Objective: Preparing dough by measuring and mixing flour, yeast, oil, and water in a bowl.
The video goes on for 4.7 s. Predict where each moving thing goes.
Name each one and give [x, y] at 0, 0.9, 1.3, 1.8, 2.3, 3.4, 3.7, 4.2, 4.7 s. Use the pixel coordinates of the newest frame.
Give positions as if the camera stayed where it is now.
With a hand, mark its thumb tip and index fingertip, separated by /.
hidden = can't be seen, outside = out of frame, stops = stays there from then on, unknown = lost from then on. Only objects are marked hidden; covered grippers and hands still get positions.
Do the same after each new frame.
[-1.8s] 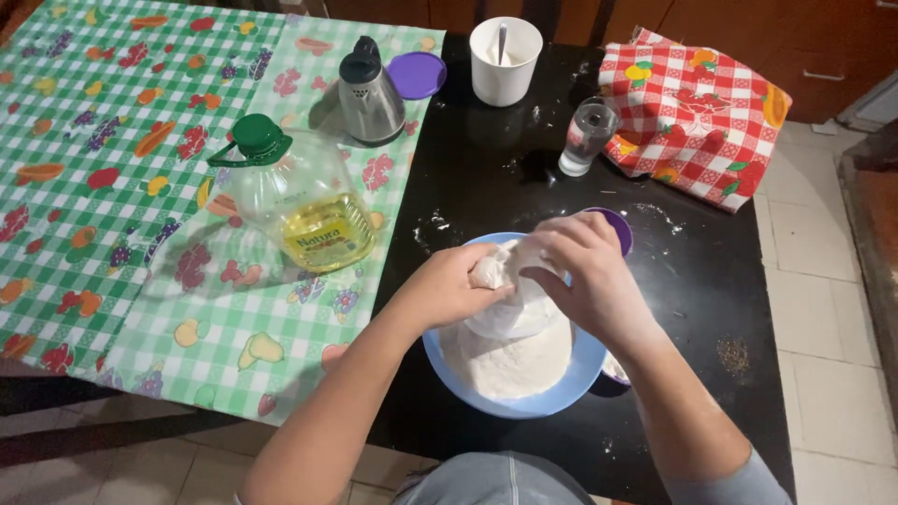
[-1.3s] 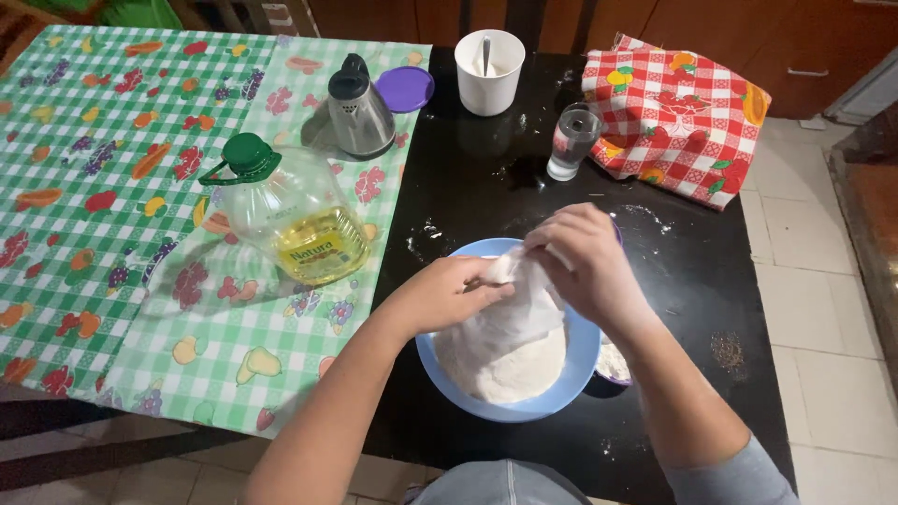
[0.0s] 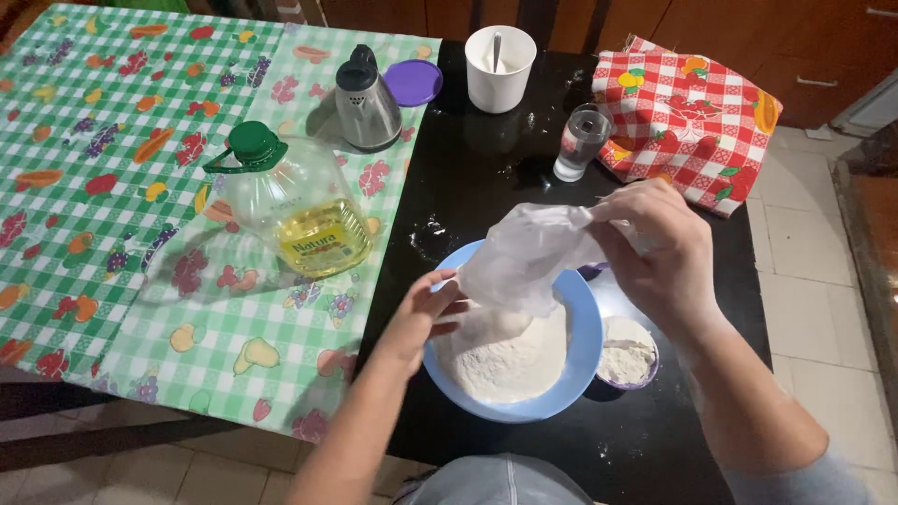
clear plastic bag: [525, 258] [558, 281] [555, 280] [564, 232] [560, 238] [412, 189] stops
dark-handled mixing spoon: hidden hidden hidden hidden hidden hidden [632, 84] [668, 95] [626, 202]
left hand: [454, 285]/[459, 277] [498, 284]/[483, 261] [449, 268]/[440, 258] [408, 245]/[418, 228] [484, 284]/[485, 227] [369, 213]/[360, 223] [394, 254]/[391, 252] [392, 256]/[395, 251] [404, 273]/[407, 267]
right hand: [584, 233]/[593, 220] [629, 232]/[638, 229] [614, 239]/[615, 235] [657, 194]/[659, 182] [654, 194]/[648, 193] [590, 132]/[593, 119] [648, 71]/[647, 87] [720, 85]/[710, 95] [698, 161]/[674, 176]

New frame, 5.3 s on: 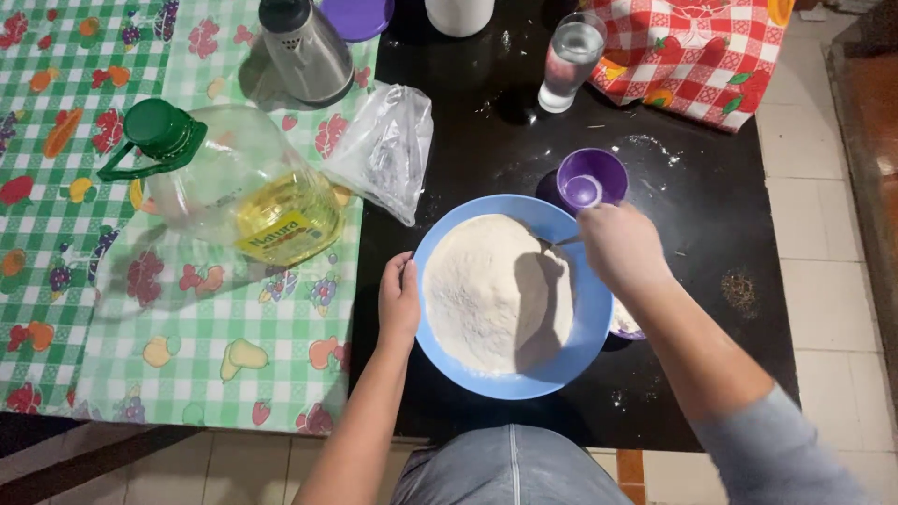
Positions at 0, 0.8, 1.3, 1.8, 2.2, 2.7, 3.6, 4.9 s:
dark-handled mixing spoon: [564, 243] [540, 243] [506, 253] [496, 241] hidden hidden [494, 210] hidden
blue mixing bowl: [511, 296] [511, 297] [513, 300] [503, 301] [495, 292] stops
left hand: [412, 264]/[411, 256] [415, 262]/[412, 253] [420, 257]/[418, 246] [425, 240]/[427, 229] [411, 248]/[409, 233] [408, 256]/[397, 241] [410, 255]/[394, 239] [401, 264]/[401, 244]
right hand: [595, 234]/[592, 234] [562, 240]/[572, 234] [512, 262]/[519, 253] [515, 256]/[515, 254] [525, 224]/[518, 213] [522, 217]/[520, 210] [516, 208]/[517, 207] [577, 263]/[578, 257]

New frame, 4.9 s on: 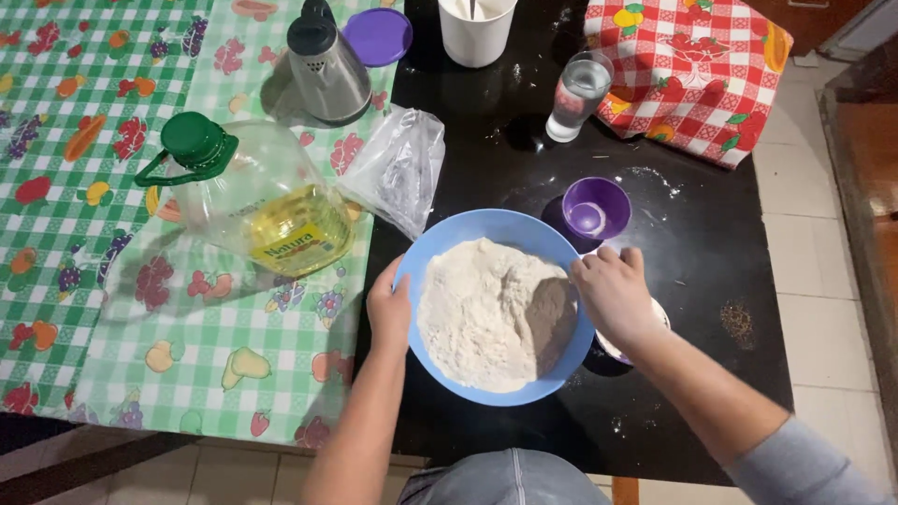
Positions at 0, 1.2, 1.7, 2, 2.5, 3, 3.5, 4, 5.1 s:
dark-handled mixing spoon: hidden [523, 242] [530, 236] [535, 233] [542, 227] hidden hidden hidden [581, 322]
blue mixing bowl: [494, 307] [505, 307] [498, 297] [509, 296] [506, 294] [507, 301] [500, 288] stops
left hand: [408, 277]/[409, 258] [420, 258]/[417, 249] [406, 272]/[408, 257] [420, 298]/[417, 280] [419, 242]/[408, 228] [430, 241]/[429, 234] [408, 271]/[411, 254] [415, 311]/[413, 286] [410, 266]/[413, 248]
right hand: [581, 283]/[583, 278] [528, 244]/[532, 236] [588, 302]/[590, 296] [545, 308]/[542, 307] [573, 241]/[565, 231] [548, 242]/[544, 233] [593, 310]/[589, 300] [519, 319]/[525, 317] [611, 346]/[602, 330]

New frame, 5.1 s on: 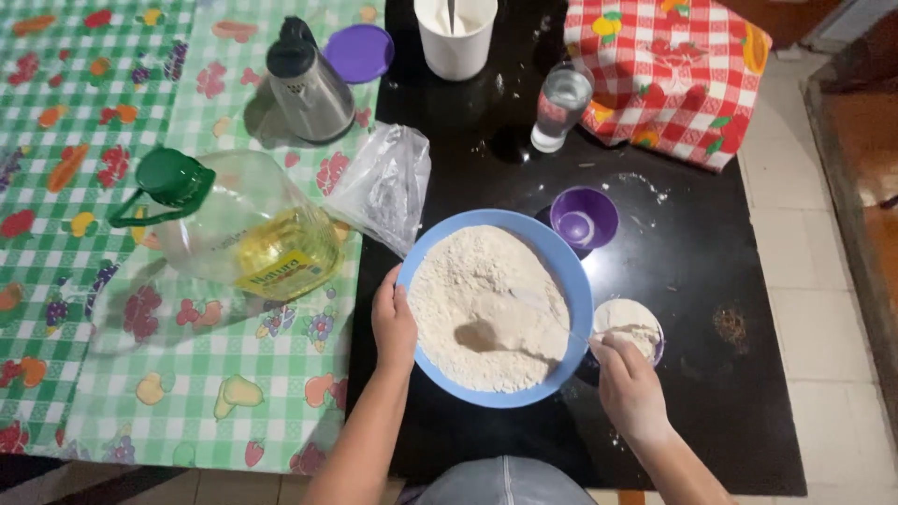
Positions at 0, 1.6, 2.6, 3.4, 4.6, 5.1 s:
white plastic tub: [455, 34] [412, 10] [345, 324] [458, 370] [405, 326] [349, 328]
silver metal spoon: [450, 15] [450, 15] [450, 15] [436, 353] [516, 301] [531, 255]
left hand: [400, 286]/[402, 267] [401, 319]/[396, 308] [298, 360]/[348, 302] [343, 383]/[391, 321] [306, 385]/[348, 317] [255, 398]/[290, 329]
right hand: [604, 359]/[594, 343] [447, 79]/[454, 76] [582, 312]/[573, 291] [440, 344]/[448, 320] [590, 300]/[570, 297] [591, 264]/[575, 260]

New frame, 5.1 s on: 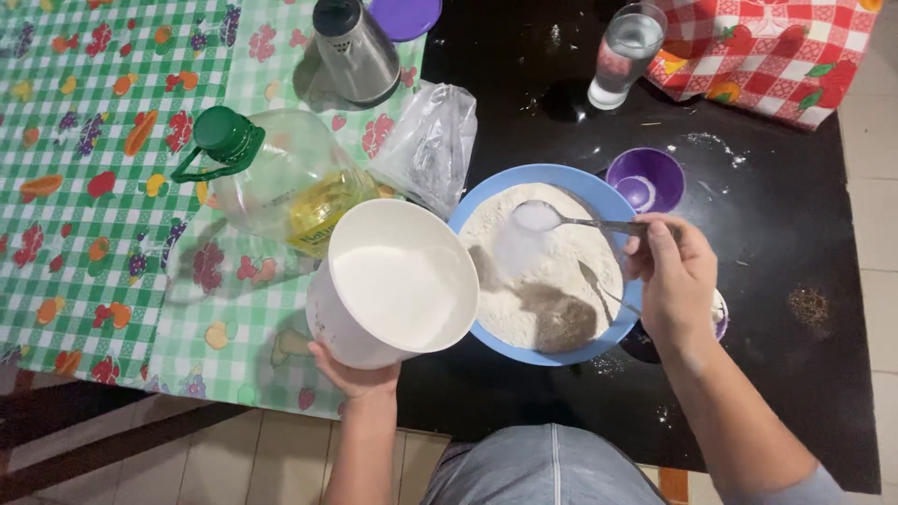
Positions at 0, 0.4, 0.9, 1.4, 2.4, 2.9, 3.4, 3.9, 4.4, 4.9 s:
white plastic tub: [394, 283] [406, 289] [429, 291] [390, 278] [448, 279] [450, 281] [389, 283] [414, 284] [479, 317] [475, 81]
silver metal spoon: [582, 222] [596, 245] [497, 299] [594, 230] [529, 261] [526, 289] [602, 226] [560, 258] [478, 307] [507, 0]
left hand: [308, 344]/[339, 283] [317, 344]/[355, 282] [337, 341]/[378, 283] [307, 331]/[339, 277] [349, 326]/[390, 267] [353, 322]/[398, 270] [306, 335]/[336, 273] [322, 335]/[358, 281] [369, 329]/[425, 289] [377, 139]/[424, 121]
right hand: [651, 229]/[633, 225] [682, 272]/[663, 265] [543, 281]/[523, 284] [669, 232]/[650, 229] [609, 277]/[590, 268] [588, 272]/[565, 277] [679, 231]/[656, 228] [661, 259]/[637, 254] [518, 296]/[517, 253] [504, 132]/[509, 115]

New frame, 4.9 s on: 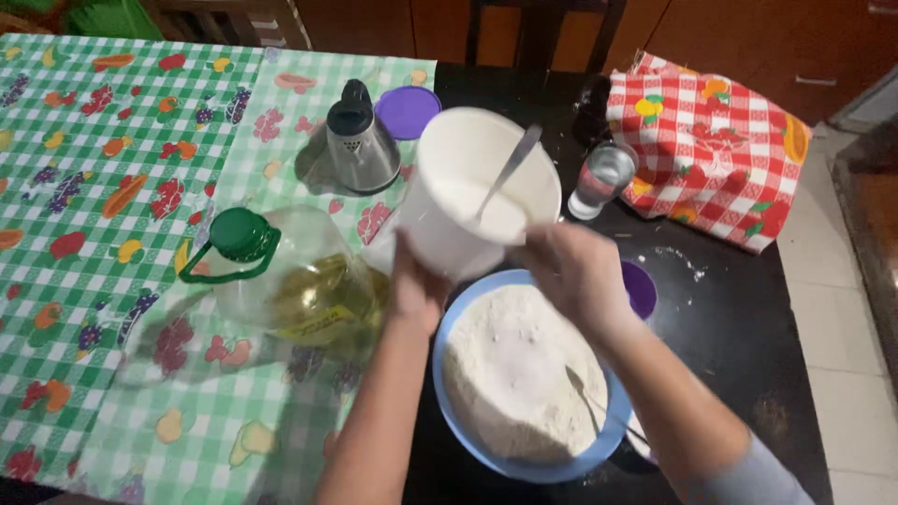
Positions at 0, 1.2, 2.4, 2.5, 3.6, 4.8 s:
dark-handled mixing spoon: [606, 411] [601, 402] [595, 356] [566, 318] [559, 382] hidden
white plastic tub: [480, 192] [520, 150] stops
blue mixing bowl: [532, 375] [539, 376] [546, 397] [548, 397] [547, 396] [545, 408]
left hand: [387, 240]/[430, 222] [446, 342]/[443, 317] [445, 359]/[445, 343] [446, 357]/[446, 341] [446, 361]/[445, 344] [470, 450]/[463, 433]
right hand: [517, 254]/[523, 240] [623, 428]/[623, 421] [609, 345]/[598, 339] [583, 321]/[580, 320] [562, 389]/[565, 385] [612, 432]/[611, 421]

